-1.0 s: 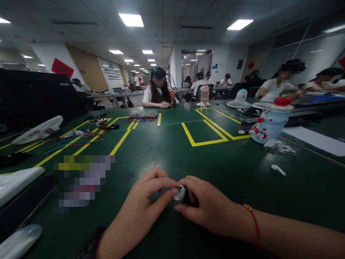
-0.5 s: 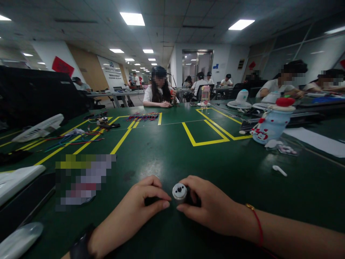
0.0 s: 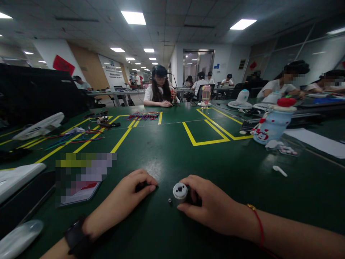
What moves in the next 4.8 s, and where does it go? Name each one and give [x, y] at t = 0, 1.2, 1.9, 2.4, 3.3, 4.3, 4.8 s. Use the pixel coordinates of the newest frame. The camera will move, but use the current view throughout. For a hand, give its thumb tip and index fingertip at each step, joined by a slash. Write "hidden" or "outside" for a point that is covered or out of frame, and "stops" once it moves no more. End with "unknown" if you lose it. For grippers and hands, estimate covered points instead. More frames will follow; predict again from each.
small metal ring: [170, 201] [179, 188] [178, 189] [178, 189] [178, 189] [171, 185] [180, 186]
left hand: [155, 185]/[158, 188] [175, 188]/[184, 185] [162, 192]/[170, 189] [173, 190]/[180, 187] [162, 199]/[170, 198] [168, 187]/[172, 188] [176, 186]/[182, 188]

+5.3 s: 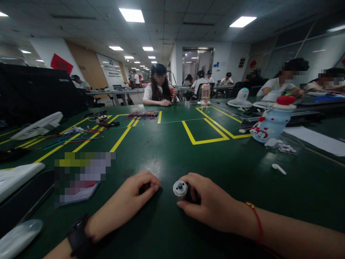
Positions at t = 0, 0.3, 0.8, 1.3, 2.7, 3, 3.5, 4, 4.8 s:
small metal ring: [180, 186] [180, 186] [178, 182] [168, 186] [173, 191] [180, 183] [181, 187] [181, 187] [171, 192]
left hand: [158, 185]/[161, 190] [163, 186]/[166, 190] [175, 178]/[178, 179] [167, 186]/[171, 187] [172, 193]/[175, 194] [177, 184]/[183, 184] [165, 176]/[166, 180] [163, 180]/[164, 185] [170, 192]/[173, 192]

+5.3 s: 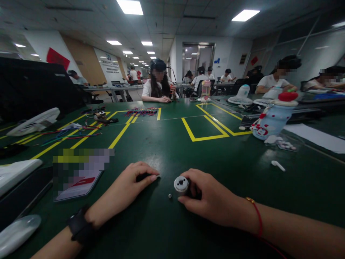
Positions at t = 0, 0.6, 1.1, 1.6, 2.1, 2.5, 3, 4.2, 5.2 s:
small metal ring: [170, 196] [170, 196] [180, 178] [181, 183] [181, 183] [182, 180] [172, 194] [173, 191] [181, 183]
left hand: [157, 177]/[160, 176] [166, 198]/[168, 189] [175, 180]/[181, 179] [160, 170]/[160, 174] [158, 170]/[159, 170] [179, 180]/[183, 181] [170, 195]/[172, 195] [171, 191]/[173, 192] [156, 171]/[155, 178]

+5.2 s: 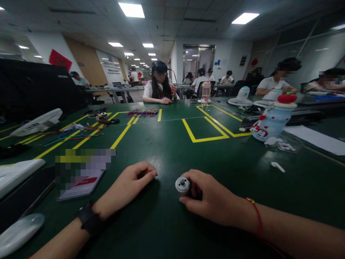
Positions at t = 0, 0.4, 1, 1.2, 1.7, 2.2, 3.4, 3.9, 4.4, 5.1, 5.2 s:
small metal ring: [182, 183] [182, 183] [172, 180] [172, 194] [172, 196] [172, 196] [172, 196] [172, 196] [175, 177] [173, 198] [173, 198]
left hand: [157, 171]/[157, 178] [171, 187]/[172, 183] [171, 180]/[175, 182] [171, 194]/[174, 195] [156, 173]/[159, 174] [166, 192]/[169, 190] [162, 175]/[162, 178] [170, 180]/[178, 180] [172, 179]/[177, 180] [156, 174]/[160, 177] [154, 172]/[157, 175]

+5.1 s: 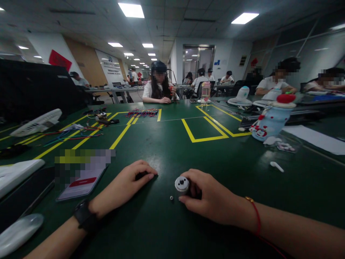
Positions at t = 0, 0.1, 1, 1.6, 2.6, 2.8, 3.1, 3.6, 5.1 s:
small metal ring: [171, 198] [171, 198] [173, 181] [179, 178] [180, 183] stops
left hand: [155, 174]/[159, 177] [152, 172]/[156, 175] [170, 180]/[172, 184] [176, 178]/[180, 181] [158, 174]/[159, 177] [159, 177]/[161, 179] [167, 177]/[178, 169] [178, 181]/[183, 183] [168, 196]/[173, 193]

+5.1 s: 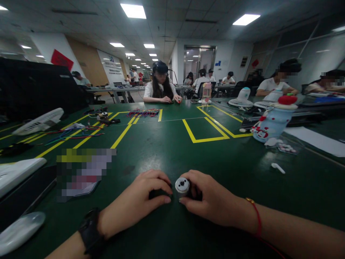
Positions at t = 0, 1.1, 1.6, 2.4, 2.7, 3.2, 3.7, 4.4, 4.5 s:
small metal ring: [171, 197] [171, 197] [171, 197] [172, 185] [171, 196] [171, 197] [173, 196] [181, 184] [181, 184]
left hand: [169, 196]/[174, 193] [163, 175]/[170, 168] [156, 173]/[161, 173] [171, 185]/[175, 184] [172, 197]/[177, 193] [147, 166]/[151, 164] [172, 194]/[174, 193] [170, 181]/[179, 176] [164, 174]/[170, 169]

